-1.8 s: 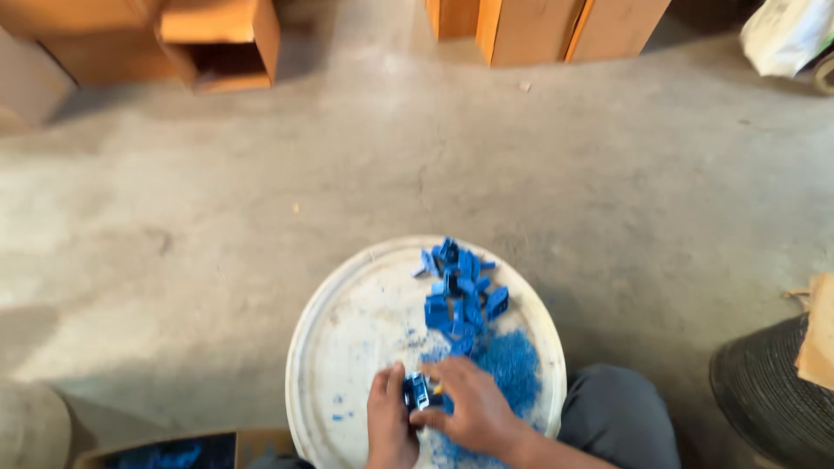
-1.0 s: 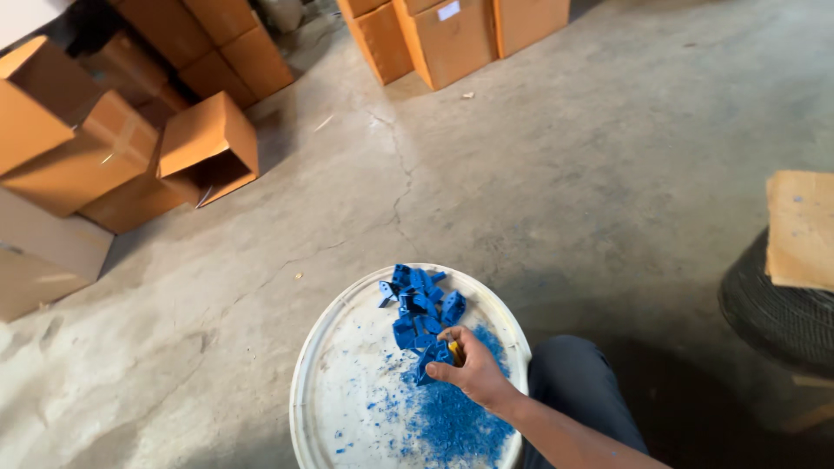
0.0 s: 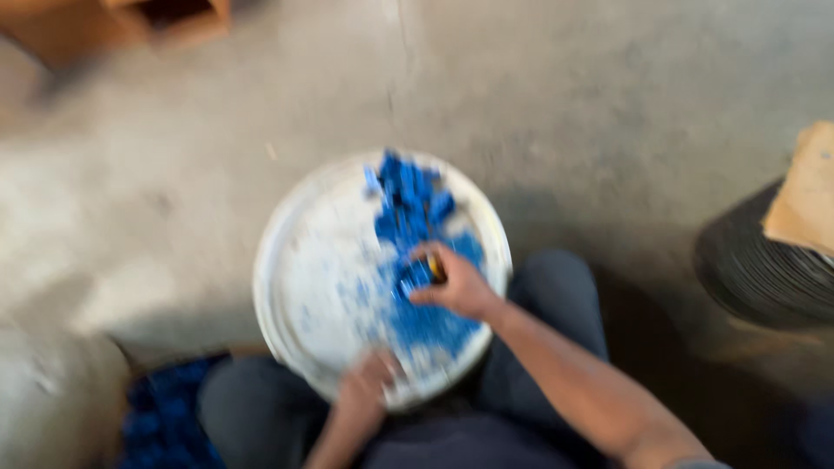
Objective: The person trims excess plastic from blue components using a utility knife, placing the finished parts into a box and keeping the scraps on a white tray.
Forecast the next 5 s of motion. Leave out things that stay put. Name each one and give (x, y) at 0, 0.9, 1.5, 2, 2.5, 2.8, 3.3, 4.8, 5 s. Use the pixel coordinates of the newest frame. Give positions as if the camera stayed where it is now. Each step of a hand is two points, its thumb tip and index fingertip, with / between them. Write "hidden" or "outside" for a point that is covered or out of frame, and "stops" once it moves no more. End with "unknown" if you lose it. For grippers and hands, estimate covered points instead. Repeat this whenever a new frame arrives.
yellow utility knife: (434, 267) (404, 316) (401, 323) (405, 330) (420, 338) (412, 321) (430, 341) (481, 342) (501, 252)
blue plastic component: (416, 278) (388, 340) (391, 343) (400, 346) (392, 341) (397, 338) (402, 343) (388, 337) (376, 329)
left hand: (388, 367)/(395, 367) (364, 316)/(387, 322) (378, 318)/(389, 328) (387, 316)/(398, 334) (363, 316)/(394, 324) (370, 315)/(390, 335) (380, 315)/(390, 344) (362, 316)/(379, 333) (362, 315)/(373, 321)
right hand: (410, 300)/(413, 257) (388, 356)/(398, 319) (382, 363)/(410, 328) (388, 363)/(415, 335) (401, 356)/(431, 349) (394, 358)/(419, 325) (408, 364)/(440, 346) (540, 247)/(503, 293) (437, 303)/(442, 266)

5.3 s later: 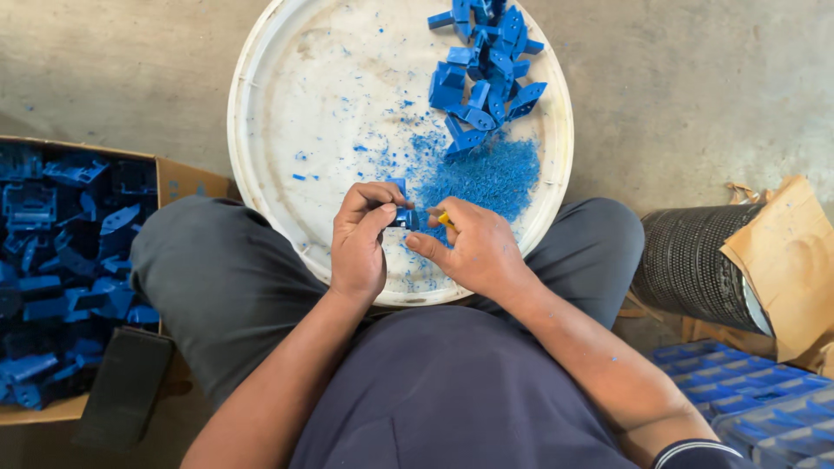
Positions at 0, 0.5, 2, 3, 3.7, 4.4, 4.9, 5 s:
yellow utility knife: (443, 219) (439, 230) (432, 231) (428, 240) (425, 240) (432, 240) (429, 230) (430, 232)
blue plastic component: (403, 212) (403, 215) (406, 235) (404, 234) (402, 230) (388, 213) (396, 215) (396, 214)
left hand: (390, 212)/(391, 205) (402, 218)/(400, 211) (405, 197)/(407, 220) (400, 192)/(403, 218) (397, 191)/(397, 216) (357, 184)/(367, 193) (362, 190)/(373, 197) (362, 190)/(373, 197)
right hand: (404, 245)/(437, 223) (404, 244)/(435, 231) (395, 279)/(430, 230) (396, 274)/(431, 242) (392, 273)/(431, 241) (397, 257)/(433, 253) (398, 242)/(432, 239) (399, 241)/(430, 238)

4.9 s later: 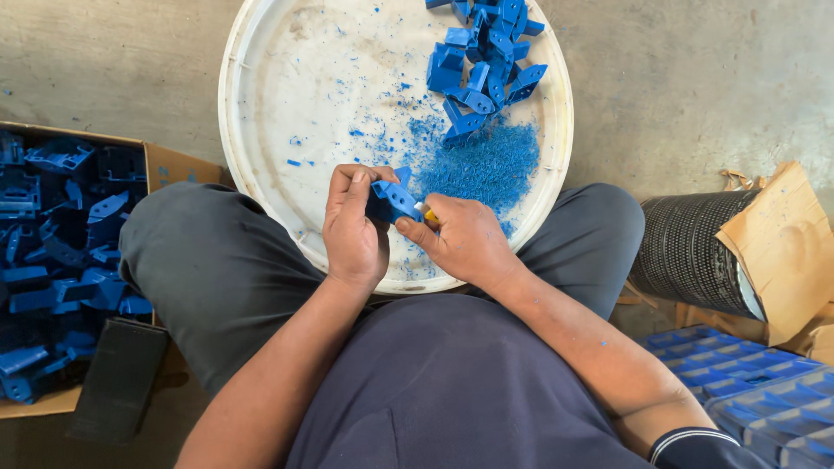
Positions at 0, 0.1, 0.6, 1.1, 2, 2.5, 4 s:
yellow utility knife: (429, 215) (429, 217) (430, 193) (413, 202) (428, 210) (423, 213) (428, 232)
blue plastic component: (395, 199) (395, 199) (395, 210) (397, 218) (397, 205) (398, 201) (400, 221)
left hand: (359, 174)/(371, 181) (360, 174)/(371, 181) (370, 169)/(382, 180) (385, 169)/(390, 187) (385, 168)/(383, 180) (396, 164)/(387, 183) (410, 179)/(400, 189)
right hand: (398, 228)/(432, 225) (398, 226)/(429, 224) (437, 187)/(442, 191) (414, 198)/(434, 201) (394, 244)/(422, 211) (398, 235)/(429, 218) (395, 256)/(436, 236)

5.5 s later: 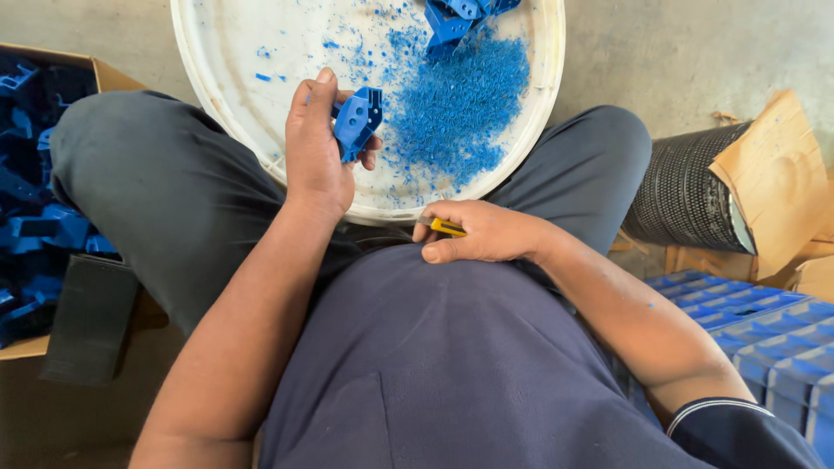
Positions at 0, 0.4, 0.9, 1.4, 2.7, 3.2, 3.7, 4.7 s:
yellow utility knife: (447, 228) (460, 199) (406, 126) (382, 132) (391, 111) (385, 125) (401, 99) (380, 127)
blue plastic component: (357, 122) (360, 110) (360, 99) (368, 101) (360, 93) (359, 98) (385, 74) (371, 101)
left hand: (320, 74)/(338, 99) (331, 60)/(338, 86) (350, 58)/(341, 74) (357, 70)/(354, 76) (346, 62)/(341, 71) (346, 58)/(341, 61) (364, 46)/(362, 47) (361, 73)/(352, 72)
right hand: (428, 259)/(420, 242) (440, 214)/(446, 209) (410, 141)/(388, 134) (391, 138)/(375, 158) (399, 133)/(396, 125) (393, 141)/(385, 131) (408, 114)/(403, 127) (388, 144)/(385, 148)

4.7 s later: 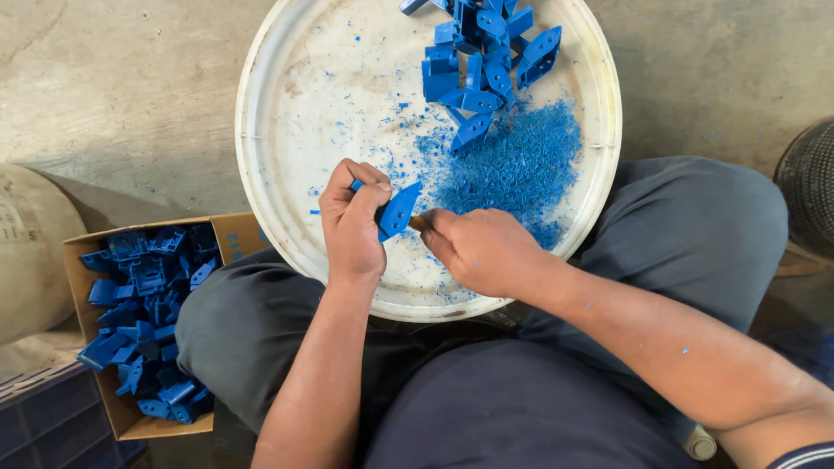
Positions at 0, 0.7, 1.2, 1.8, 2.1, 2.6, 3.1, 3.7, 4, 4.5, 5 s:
yellow utility knife: (418, 223) (411, 241) (437, 225) (464, 162) (446, 213) (441, 226) (437, 224) (436, 211) (434, 204) (438, 214) (436, 212)
blue plastic component: (396, 211) (396, 213) (390, 209) (424, 192) (399, 206) (409, 219) (409, 215) (406, 213) (405, 211) (397, 214) (399, 214)
left hand: (382, 189)/(372, 195) (380, 190)/(371, 197) (375, 191)/(364, 197) (447, 224)/(429, 172) (436, 245)/(415, 184) (442, 261)/(434, 207) (447, 248)/(431, 201) (454, 226)/(422, 191) (459, 218)/(417, 186) (441, 238)/(415, 190) (445, 235)/(415, 190)
right hand: (424, 242)/(431, 236) (419, 254)/(424, 255) (440, 237)/(443, 229) (458, 183)/(457, 184) (455, 217)/(447, 202) (447, 239)/(450, 216) (449, 235)/(448, 214) (458, 224)/(447, 204) (454, 221)/(449, 210) (444, 224)/(445, 207) (444, 227)/(442, 209)

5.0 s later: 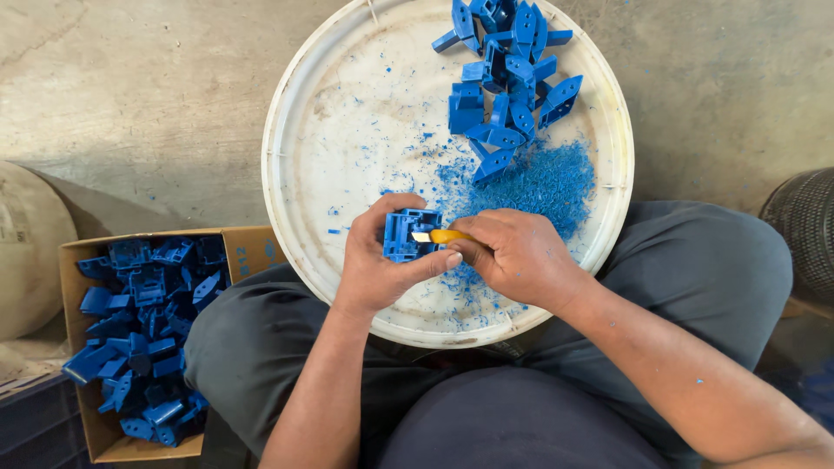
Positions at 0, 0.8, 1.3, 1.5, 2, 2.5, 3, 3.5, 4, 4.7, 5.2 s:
yellow utility knife: (446, 236) (445, 230) (443, 231) (443, 229) (450, 219) (447, 226) (446, 228) (446, 228) (445, 231) (445, 218) (445, 224)
left hand: (455, 258)/(428, 213) (440, 241)/(420, 204) (439, 241)/(427, 208) (440, 239)/(428, 204) (450, 242)/(424, 203) (439, 244)/(431, 211) (438, 245)/(432, 213) (439, 245)/(432, 215) (439, 249)/(435, 216) (461, 234)/(428, 204) (466, 244)/(431, 206)
right hand: (453, 250)/(452, 233) (456, 236)/(451, 226) (449, 241)/(452, 228) (449, 239)/(456, 228) (461, 223)/(464, 229) (458, 228)/(466, 235) (456, 230)/(464, 236) (456, 230)/(464, 236) (454, 237)/(461, 242) (465, 233)/(449, 199) (459, 225)/(466, 240)

